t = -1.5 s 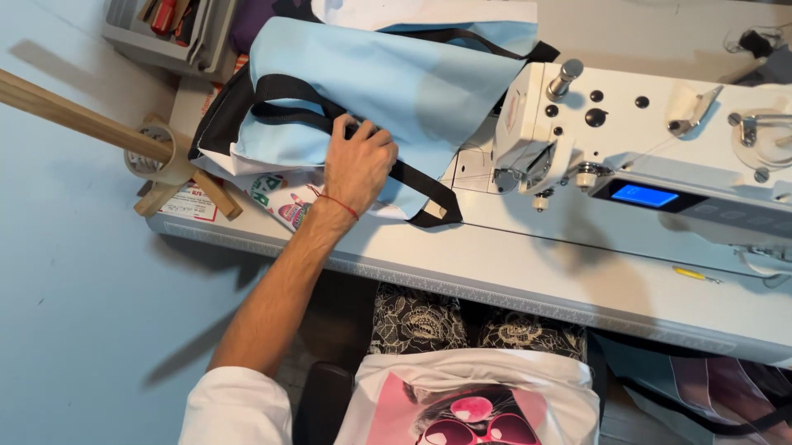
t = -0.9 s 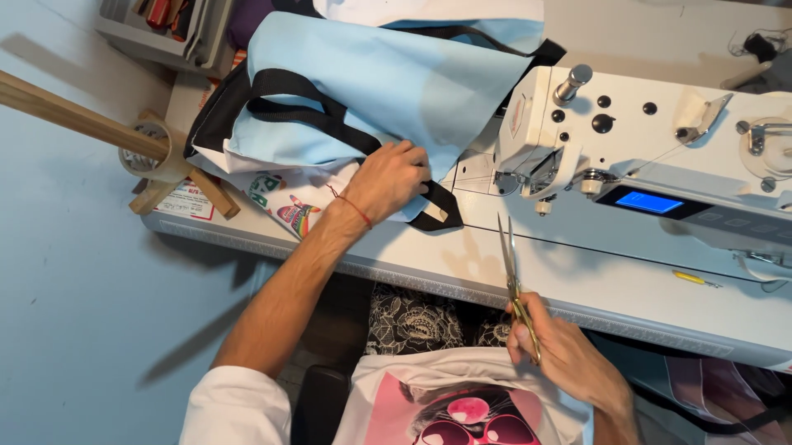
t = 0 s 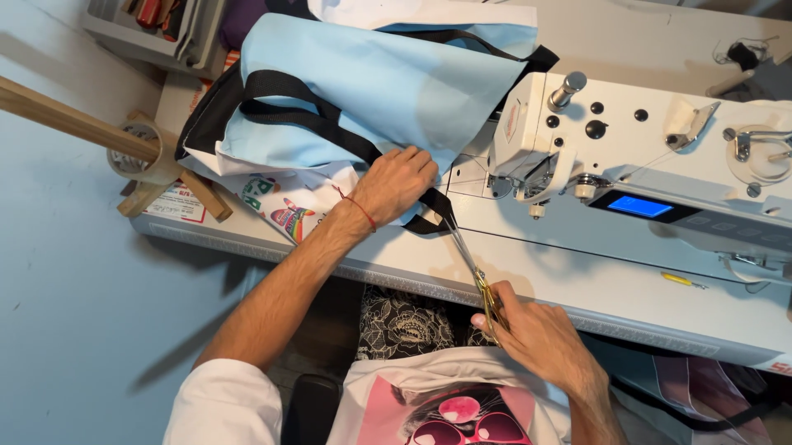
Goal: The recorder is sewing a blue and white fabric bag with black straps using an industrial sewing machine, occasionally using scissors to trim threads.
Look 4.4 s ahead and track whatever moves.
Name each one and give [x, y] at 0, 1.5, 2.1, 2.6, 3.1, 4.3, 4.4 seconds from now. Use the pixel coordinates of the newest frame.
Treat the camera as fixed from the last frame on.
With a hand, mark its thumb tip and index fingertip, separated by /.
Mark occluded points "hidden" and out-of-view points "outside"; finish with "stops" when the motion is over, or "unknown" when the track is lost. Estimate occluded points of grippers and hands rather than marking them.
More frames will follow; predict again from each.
blue and white fabric bag with black straps: [356, 111] [377, 105] [375, 104] [380, 102] [375, 98] [353, 117] [353, 117]
gold-handled scissors: [479, 277] [472, 206] [453, 213] [450, 196] [453, 203] [439, 242] [441, 237]
left hand: [430, 183]/[424, 176] [465, 172]/[457, 167] [465, 156]/[461, 152] [453, 140]/[449, 141] [454, 139]/[444, 137] [406, 209]/[398, 214] [404, 209]/[396, 216]
right hand: [476, 316]/[496, 300] [465, 249]/[502, 217] [452, 258]/[485, 225] [445, 239]/[479, 217] [453, 245]/[483, 220] [470, 251]/[423, 277] [475, 244]/[425, 272]

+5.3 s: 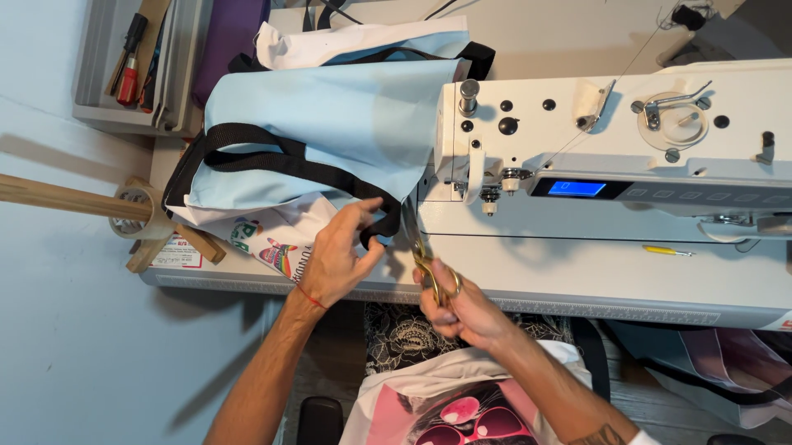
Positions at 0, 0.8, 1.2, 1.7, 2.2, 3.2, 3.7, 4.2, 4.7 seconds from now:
blue and white fabric bag with black straps: [316, 148] [317, 153] [316, 153] [314, 156] [317, 158] [321, 167] [308, 172] [301, 174] [307, 178]
gold-handled scissors: [420, 252] [486, 288] [557, 254] [560, 275] [443, 260] [474, 258] [431, 313] [418, 301] [460, 304]
left hand: [375, 239]/[371, 219] [424, 261]/[427, 254] [453, 320]/[453, 309] [411, 246]/[394, 242] [406, 292]/[398, 282] [406, 253]/[406, 243] [374, 257]/[371, 248] [381, 253]/[374, 246] [352, 325]/[345, 320]
right hand: [442, 256]/[416, 283] [505, 310]/[477, 323] [550, 281]/[556, 289] [541, 310]/[562, 304] [420, 249]/[436, 226] [431, 247]/[458, 245] [459, 336]/[456, 341] [446, 299]/[437, 326] [471, 337]/[471, 329]

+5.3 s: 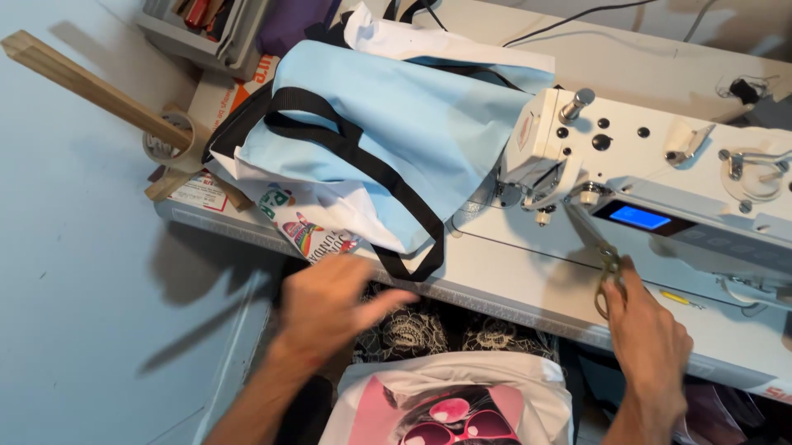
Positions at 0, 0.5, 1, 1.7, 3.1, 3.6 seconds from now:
blue and white fabric bag with black straps: [377, 146] [358, 129] [344, 96] [253, 211] [287, 416] [357, 427]
gold-handled scissors: [604, 253] [590, 277] [590, 277] [590, 277] hidden hidden
left hand: [407, 298]/[368, 276] [341, 204]/[343, 219] outside/[78, 11] unknown
right hand: [604, 288]/[628, 263] [547, 296]/[555, 268] [453, 269]/[450, 220] [479, 230]/[498, 188] [392, 347]/[376, 316] [612, 395]/[657, 369]

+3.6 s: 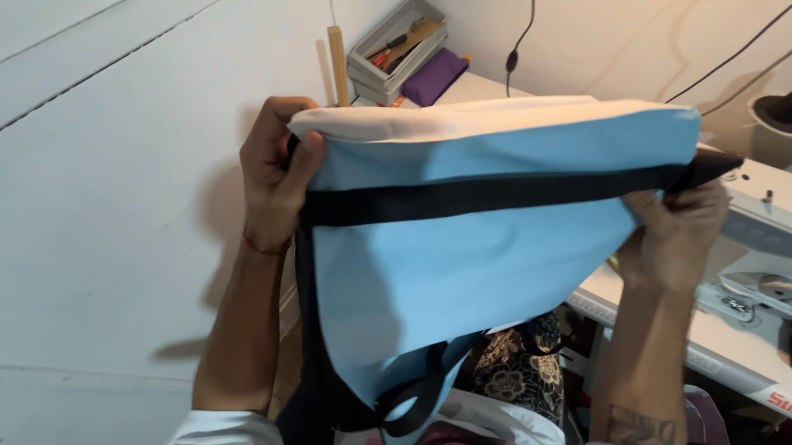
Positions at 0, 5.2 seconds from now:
blue and white fabric bag with black straps: [464, 247] [368, 211]
left hand: [323, 138]/[317, 115] [408, 69]/[390, 66]
right hand: [624, 185]/[644, 179] [509, 230]/[503, 228]

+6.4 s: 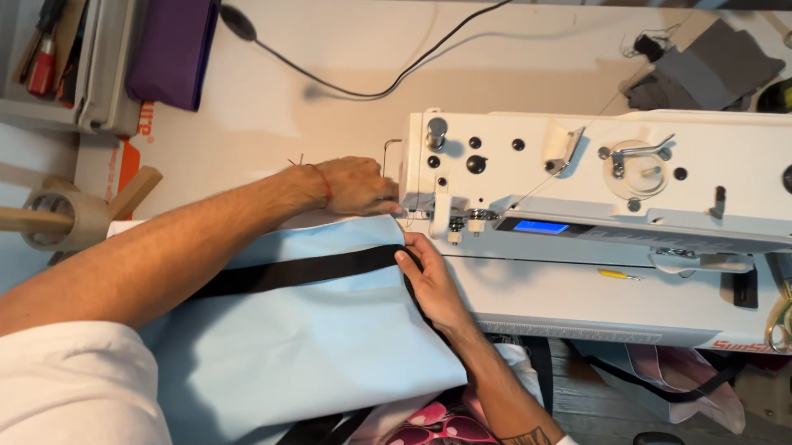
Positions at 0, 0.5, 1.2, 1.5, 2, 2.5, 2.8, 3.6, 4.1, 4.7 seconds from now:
blue and white fabric bag with black straps: [291, 324] [296, 337] [300, 331] [298, 332] [314, 317] [323, 330] [324, 326] [326, 286] [319, 275] [312, 282]
left hand: [400, 214]/[384, 204] [406, 225]/[399, 220] [382, 159]/[380, 159] [398, 224]/[393, 217] [406, 233]/[426, 206] [385, 221]/[393, 173] [390, 262]/[404, 224] [403, 231]/[411, 193] [398, 228]/[412, 198] [396, 222]/[415, 189]
right hand: [400, 253]/[393, 242] [388, 275]/[390, 259] [386, 269]/[386, 255] [398, 263]/[394, 246] [452, 256]/[470, 227] [391, 305]/[405, 260] [393, 299]/[411, 258] [388, 285]/[410, 243] [387, 282]/[417, 235] [395, 276]/[414, 230]

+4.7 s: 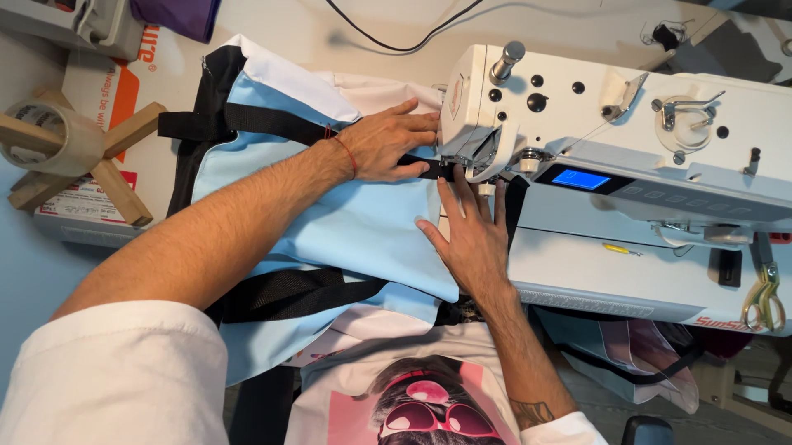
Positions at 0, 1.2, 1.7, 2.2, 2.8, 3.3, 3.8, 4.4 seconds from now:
left hand: [421, 170]/[445, 138] [428, 166]/[443, 134] [430, 164]/[448, 130] [436, 159]/[450, 132] [442, 167]/[455, 138] [442, 165]/[456, 133] [440, 163]/[452, 138] [430, 162]/[448, 122]
right hand: [417, 223]/[443, 178] [432, 178]/[444, 177] [441, 175]/[450, 173] [584, 256]/[600, 250] [682, 245]/[710, 232] [692, 244]/[715, 236] [615, 244]/[629, 248] [425, 213]/[438, 176]

